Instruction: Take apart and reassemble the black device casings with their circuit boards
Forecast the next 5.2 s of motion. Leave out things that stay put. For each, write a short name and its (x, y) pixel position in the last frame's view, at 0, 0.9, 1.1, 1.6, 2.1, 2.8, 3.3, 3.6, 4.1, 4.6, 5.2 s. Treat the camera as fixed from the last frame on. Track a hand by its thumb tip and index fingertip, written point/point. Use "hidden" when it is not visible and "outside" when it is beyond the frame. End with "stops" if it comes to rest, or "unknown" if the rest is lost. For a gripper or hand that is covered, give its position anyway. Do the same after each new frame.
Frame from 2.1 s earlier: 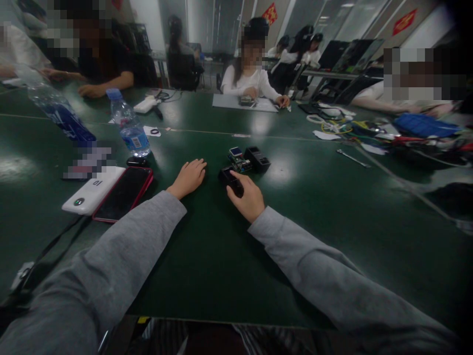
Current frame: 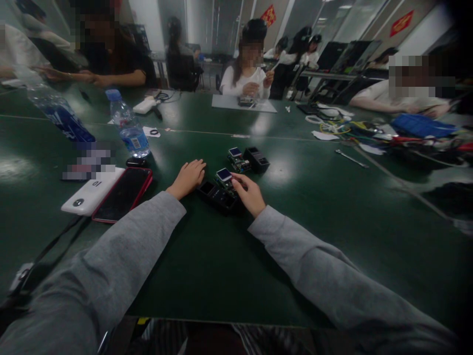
right hand: (232, 180)/(229, 174) (238, 178)/(233, 175) (240, 177)/(235, 174) (240, 177)/(234, 175) (244, 174)/(239, 173) (244, 175)/(238, 173) (239, 177)/(235, 175) (235, 180)/(232, 177) (231, 184)/(229, 178) (226, 191)/(225, 176) (230, 186)/(230, 173)

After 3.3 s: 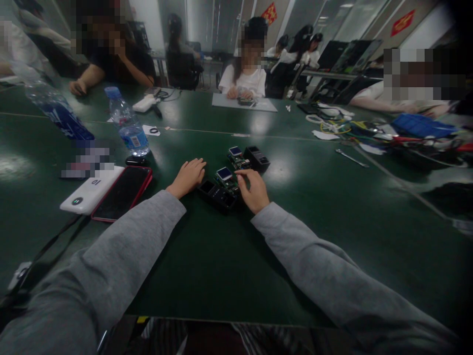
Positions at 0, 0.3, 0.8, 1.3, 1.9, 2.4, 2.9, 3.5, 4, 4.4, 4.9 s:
right hand: (239, 177)/(235, 174) (235, 179)/(232, 176) (231, 183)/(229, 177) (226, 190)/(225, 175) (230, 186)/(230, 172) (229, 186)/(230, 172) (230, 186)/(230, 172) (230, 186)/(230, 173) (229, 186)/(229, 172) (232, 183)/(230, 173) (247, 171)/(241, 169)

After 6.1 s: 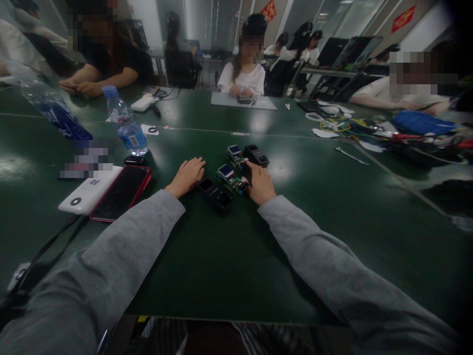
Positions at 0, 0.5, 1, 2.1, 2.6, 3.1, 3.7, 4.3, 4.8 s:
black device casing: (256, 157) (254, 157) (258, 164) (263, 167) (341, 201) outside outside hidden hidden
right hand: (244, 178)/(247, 163) (251, 173)/(257, 160) (258, 170)/(262, 162) (259, 173)/(268, 163) unknown

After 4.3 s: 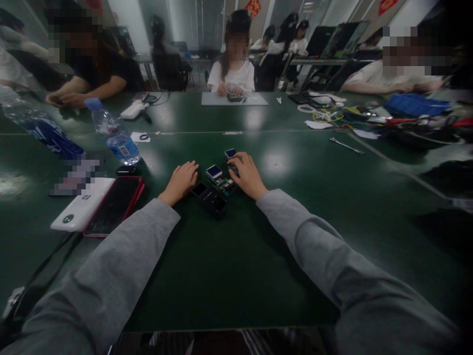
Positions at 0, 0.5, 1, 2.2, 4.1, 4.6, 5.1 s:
right hand: (232, 170)/(227, 163) (234, 169)/(231, 156) (237, 162)/(235, 157) (243, 155)/(239, 159) unknown

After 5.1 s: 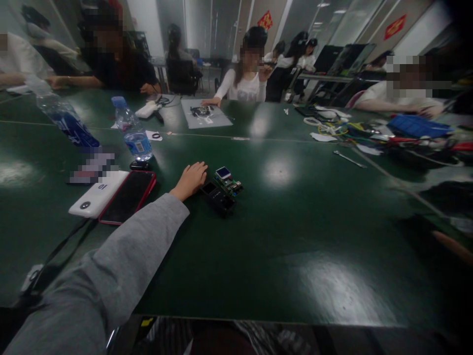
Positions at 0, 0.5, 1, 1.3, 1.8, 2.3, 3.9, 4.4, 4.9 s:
green circuit board with screen: (228, 179) (228, 179) (228, 179) (228, 179) (226, 178) (233, 181) (258, 194) hidden hidden
black device casing: hidden (328, 179) (228, 162) stops

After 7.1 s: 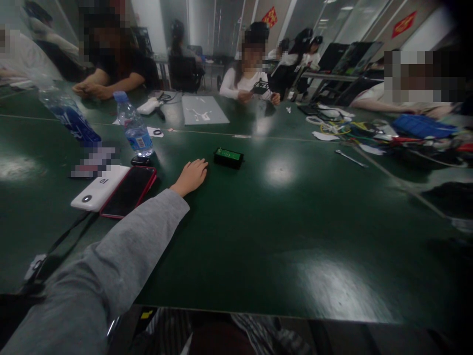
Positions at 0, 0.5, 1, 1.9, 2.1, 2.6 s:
black device casing: hidden hidden (317, 195) (218, 176) stops

